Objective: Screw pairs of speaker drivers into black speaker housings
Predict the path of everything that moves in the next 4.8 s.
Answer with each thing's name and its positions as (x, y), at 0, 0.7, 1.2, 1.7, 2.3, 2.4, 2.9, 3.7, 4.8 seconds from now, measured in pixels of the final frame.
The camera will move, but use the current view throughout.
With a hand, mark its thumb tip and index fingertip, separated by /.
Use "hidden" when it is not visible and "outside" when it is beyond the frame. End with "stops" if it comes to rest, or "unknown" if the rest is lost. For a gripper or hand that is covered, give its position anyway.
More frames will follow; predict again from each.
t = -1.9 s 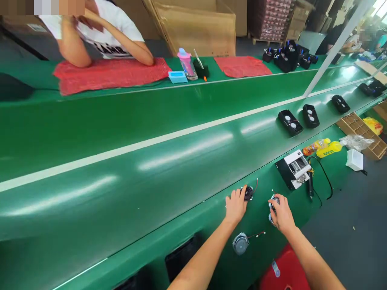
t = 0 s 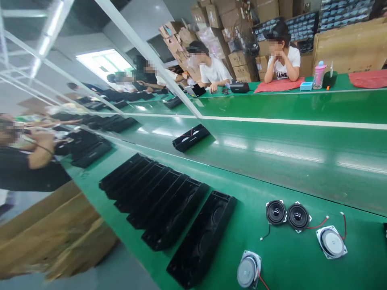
black speaker housing: (203, 238) (203, 238) (204, 239) outside outside outside stops
silver-backed speaker driver: (249, 270) (249, 270) (249, 270) (249, 270) (249, 270) (249, 270) (219, 287) outside outside

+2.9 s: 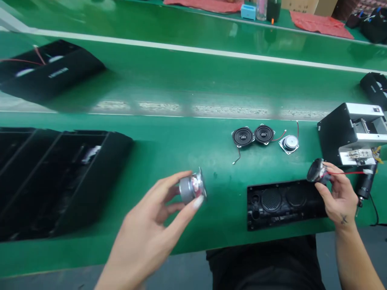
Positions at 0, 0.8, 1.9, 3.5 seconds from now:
silver-backed speaker driver: (193, 188) (269, 197) (268, 197) (273, 192)
silver-backed speaker driver: (318, 171) (296, 194) (294, 193) (309, 187)
left hand: (198, 194)/(194, 176) (265, 207)/(272, 192) (264, 207)/(271, 191) (281, 209)/(294, 190)
right hand: (314, 185)/(321, 175) (300, 200)/(295, 189) (300, 198)/(293, 189) (358, 164)/(360, 165)

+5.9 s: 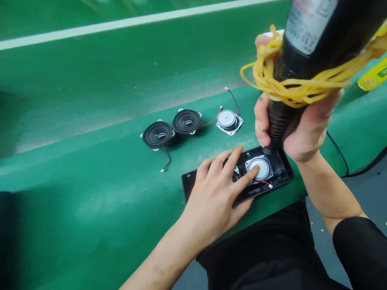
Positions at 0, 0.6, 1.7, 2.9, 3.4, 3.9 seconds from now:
electric screwdriver with yellow bands: (305, 60) (280, 71) (271, 76) outside outside (241, 146)
left hand: (248, 190)/(257, 169) (248, 189)/(255, 169) (247, 189)/(256, 169) (259, 189)/(264, 170) (252, 198)/(260, 174) (252, 196)/(264, 169)

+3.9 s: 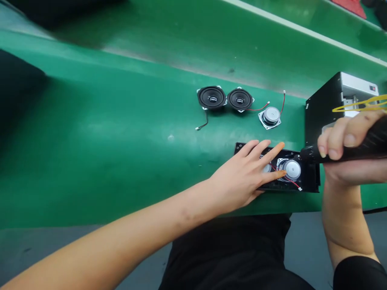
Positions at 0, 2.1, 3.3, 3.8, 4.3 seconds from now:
electric screwdriver with yellow bands: (360, 143) outside outside outside outside
left hand: (261, 190)/(286, 171) (265, 181)/(284, 171) (263, 168)/(266, 159) (263, 167)/(265, 163) (262, 173)/(265, 159)

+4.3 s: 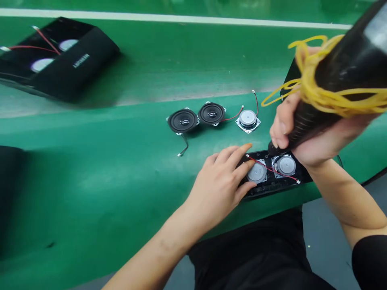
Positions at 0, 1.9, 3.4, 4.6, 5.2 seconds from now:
electric screwdriver with yellow bands: (333, 89) (266, 94) outside outside (317, 122)
left hand: (252, 178)/(253, 163) (254, 175)/(254, 163) (241, 186)/(248, 172) (247, 175)/(238, 151) (255, 180)/(243, 156)

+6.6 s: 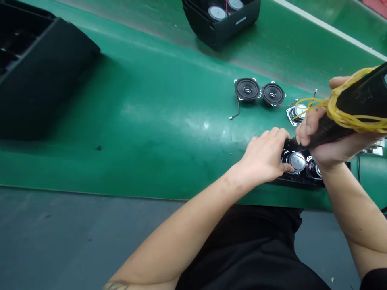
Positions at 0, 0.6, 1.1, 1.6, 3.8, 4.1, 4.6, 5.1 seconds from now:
electric screwdriver with yellow bands: (348, 113) (363, 105) outside outside outside outside outside outside
left hand: (289, 170)/(286, 146) (285, 167)/(282, 149) (290, 161)/(297, 131) (319, 194)/(320, 175) (307, 168)/(317, 171) (309, 168)/(319, 171) (309, 169)/(318, 171) (303, 187)/(317, 164)
right hand: (370, 128)/(325, 102) (363, 134)/(308, 132) unknown

